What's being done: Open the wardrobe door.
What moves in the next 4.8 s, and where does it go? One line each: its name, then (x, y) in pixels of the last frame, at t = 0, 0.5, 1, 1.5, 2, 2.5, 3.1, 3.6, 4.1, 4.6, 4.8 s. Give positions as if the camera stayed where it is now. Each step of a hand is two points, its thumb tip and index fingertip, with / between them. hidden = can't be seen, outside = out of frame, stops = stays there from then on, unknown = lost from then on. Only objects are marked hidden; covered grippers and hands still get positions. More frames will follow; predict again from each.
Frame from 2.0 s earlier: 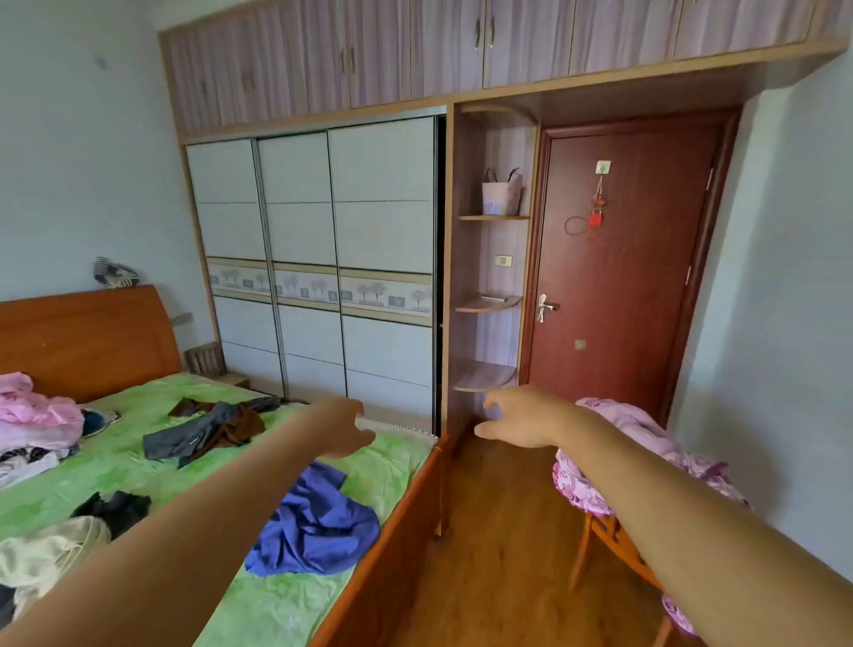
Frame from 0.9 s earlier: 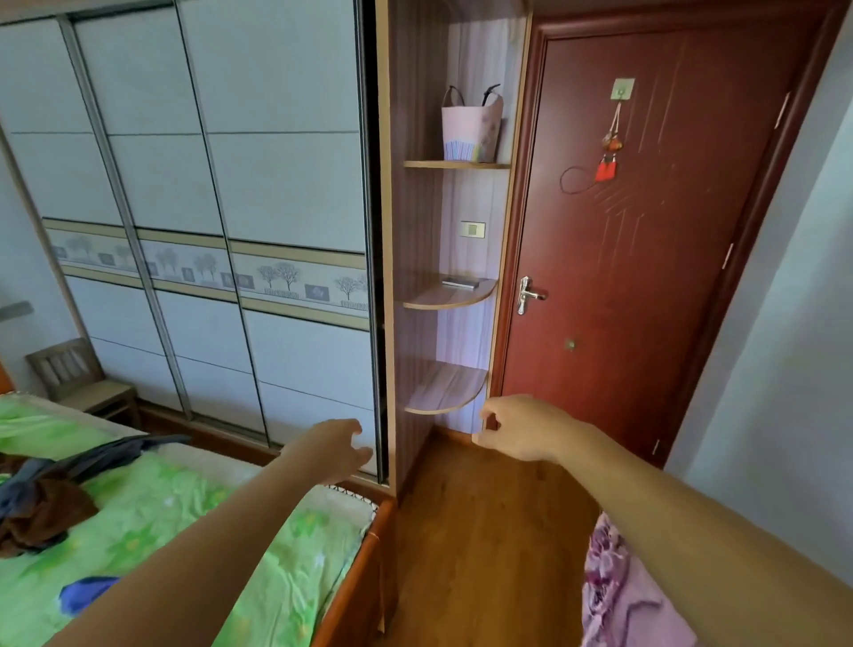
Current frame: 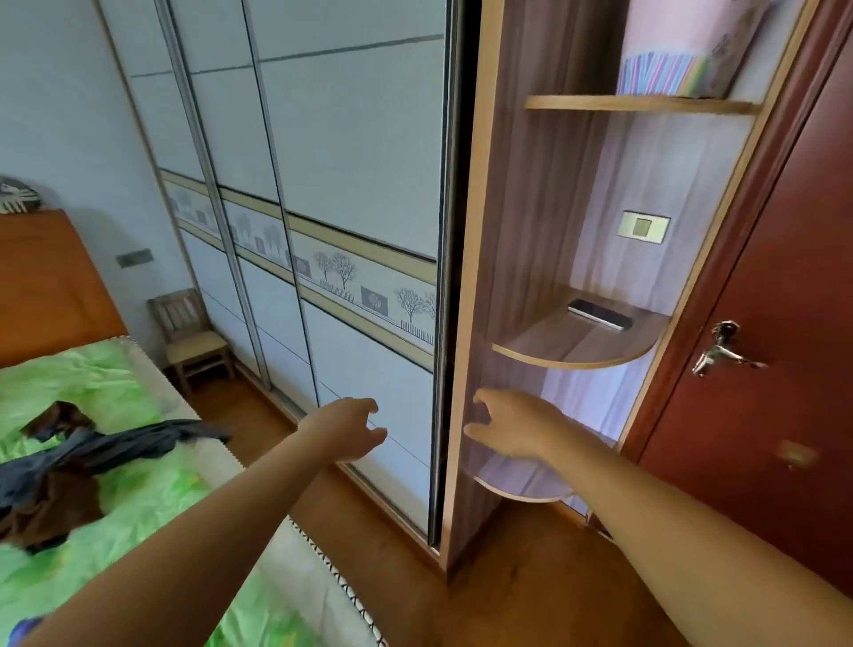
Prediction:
white sliding wardrobe door with tree pattern: (363, 207) (363, 207) (363, 207) (363, 207) (363, 207) (363, 207) (363, 207) (363, 207) (363, 207) (350, 123) (327, 120)
left hand: (386, 427)/(375, 404) (314, 392)/(297, 382) (248, 346)/(234, 346) (222, 310)/(209, 308) (251, 284)/(248, 280) (317, 291)/(325, 286) (350, 302)/(368, 292) (360, 216)/(378, 201) (401, 137)/(416, 99) (402, 112)/(405, 69) (386, 110)/(386, 68)
right hand: (467, 425)/(476, 401) (390, 373)/(394, 357) (310, 325)/(310, 318) (268, 302)/(267, 296) (274, 284)/(279, 279) (322, 295)/(338, 293) (362, 293)/(389, 288) (375, 211)/(402, 195) (412, 179)/(445, 160) (390, 167)/(406, 151) (371, 163)/(372, 149)

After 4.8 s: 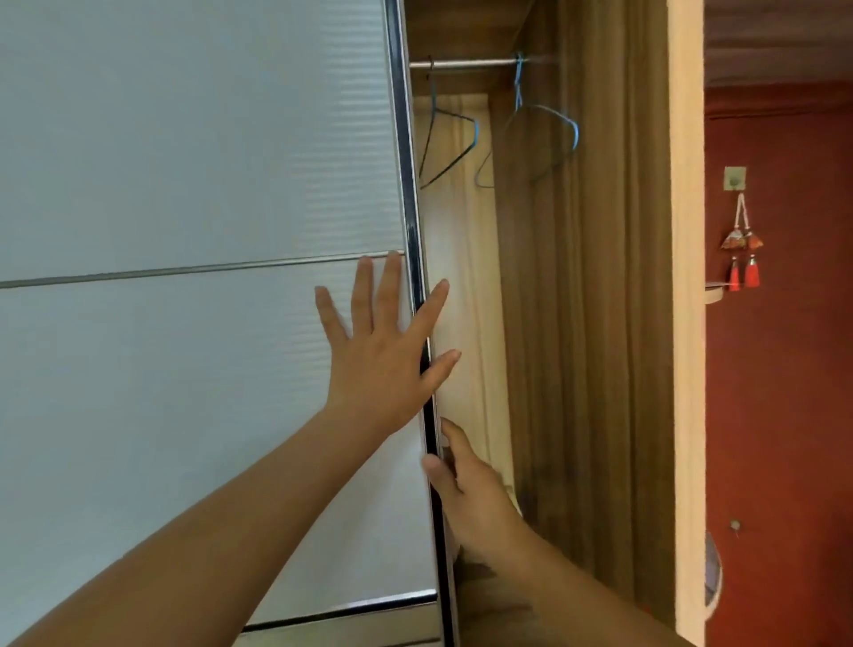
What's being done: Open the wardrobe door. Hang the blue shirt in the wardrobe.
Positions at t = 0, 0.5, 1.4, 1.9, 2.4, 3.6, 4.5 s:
white sliding wardrobe door with tree pattern: (207, 387) outside outside outside outside hidden hidden
left hand: (452, 348)/(434, 281) (248, 357)/(232, 292) (97, 397)/(58, 326) outside unknown
right hand: (420, 449)/(415, 422) (224, 485)/(260, 472) (72, 520)/(115, 494) outside unknown

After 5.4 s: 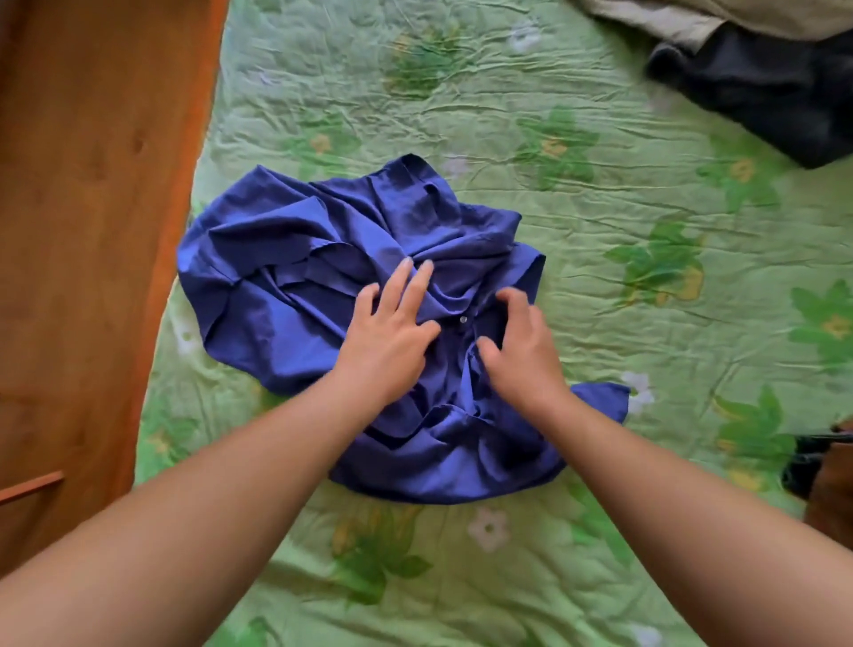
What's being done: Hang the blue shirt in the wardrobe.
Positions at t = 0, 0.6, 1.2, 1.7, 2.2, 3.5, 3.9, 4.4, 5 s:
blue button-up shirt: (386, 334) (388, 363) (498, 534) hidden hidden hidden hidden hidden hidden
left hand: (413, 346)/(422, 339) (375, 371)/(359, 378) unknown
right hand: (485, 340)/(498, 301) (520, 374)/(492, 355) unknown

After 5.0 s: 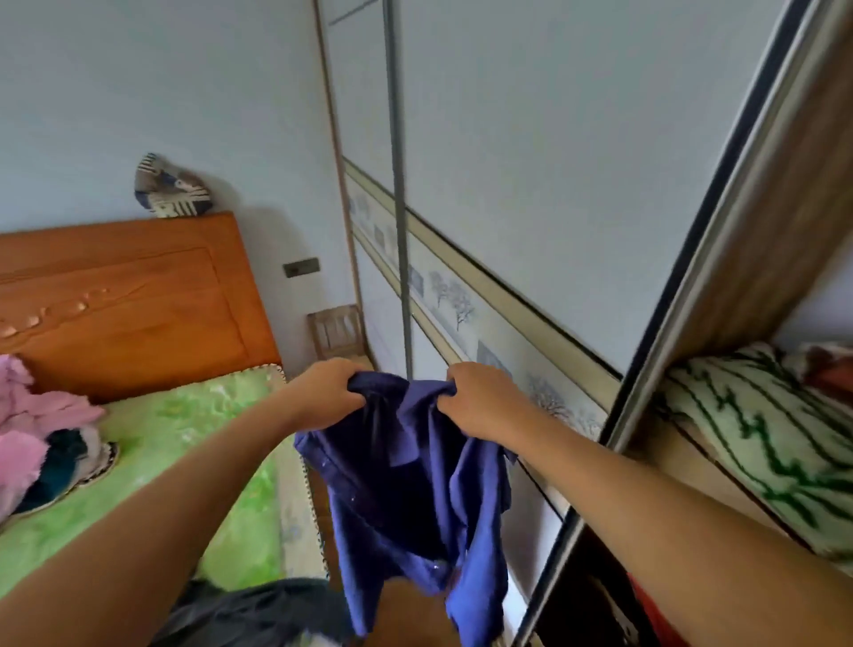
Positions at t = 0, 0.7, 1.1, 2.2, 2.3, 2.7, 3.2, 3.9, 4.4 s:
blue button-up shirt: (416, 494) (662, 605) outside outside outside outside hidden hidden hidden
left hand: (353, 397)/(372, 392) (684, 486)/(688, 492) outside outside outside (848, 389)/(849, 373) outside unknown
right hand: (444, 393)/(457, 400) outside outside outside outside outside outside unknown

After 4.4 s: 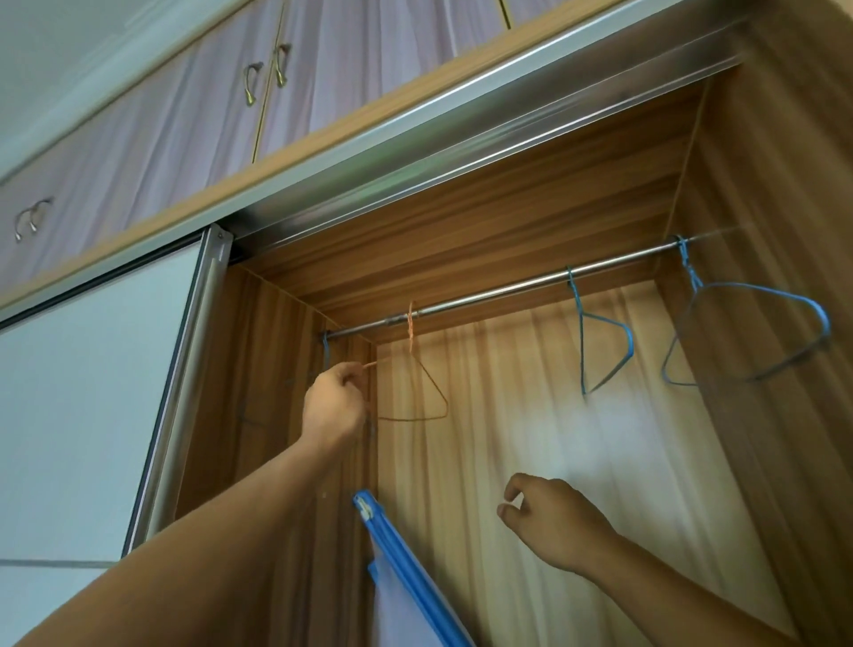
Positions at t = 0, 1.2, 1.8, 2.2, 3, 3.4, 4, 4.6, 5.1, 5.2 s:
blue button-up shirt: hidden outside outside outside outside outside outside (450, 601) (378, 498) (368, 486)
orange wire hanger: (404, 383) outside outside outside outside outside (502, 570) (444, 423) (410, 372) (401, 359)
left hand: (343, 386)/(355, 365) outside outside outside outside outside outside/(457, 600) (407, 475)/(432, 450) (381, 387)/(378, 375) (362, 372)/(371, 365)
right hand: (500, 501)/(507, 501) outside outside outside outside outside (541, 591)/(572, 634) (465, 485)/(483, 511) (418, 439)/(416, 409) (405, 407)/(409, 392)

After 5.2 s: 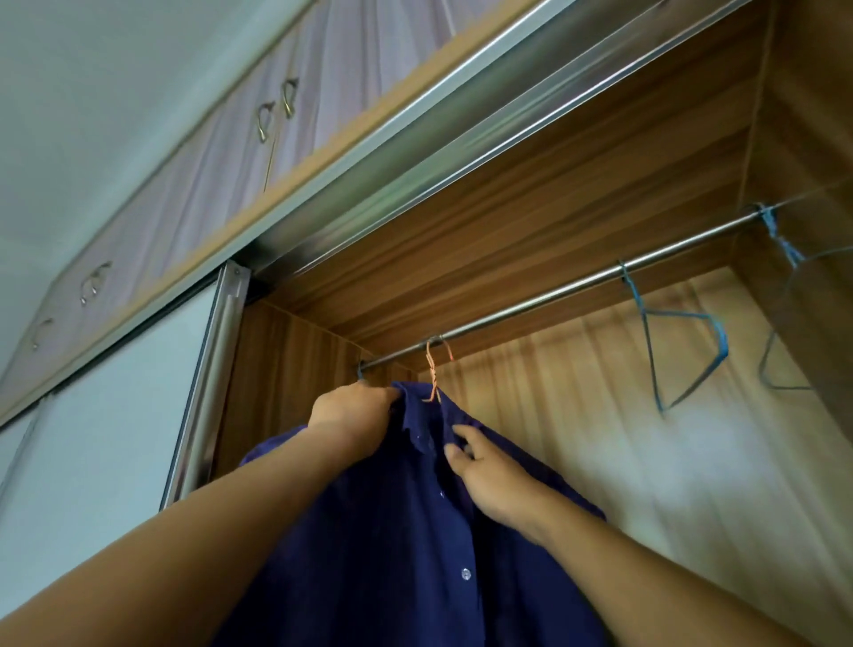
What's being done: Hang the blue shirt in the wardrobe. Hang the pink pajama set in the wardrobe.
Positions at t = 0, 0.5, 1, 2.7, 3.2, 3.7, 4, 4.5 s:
blue button-up shirt: (407, 540) (391, 488) (401, 516) outside hidden hidden hidden hidden
orange wire hanger: (435, 387) (395, 351) (407, 389) hidden hidden hidden hidden hidden
left hand: (392, 405)/(402, 396) (364, 376)/(367, 371) (379, 405)/(385, 398) unknown
right hand: (443, 442)/(447, 423) (399, 405)/(425, 378) (449, 467)/(464, 452) unknown

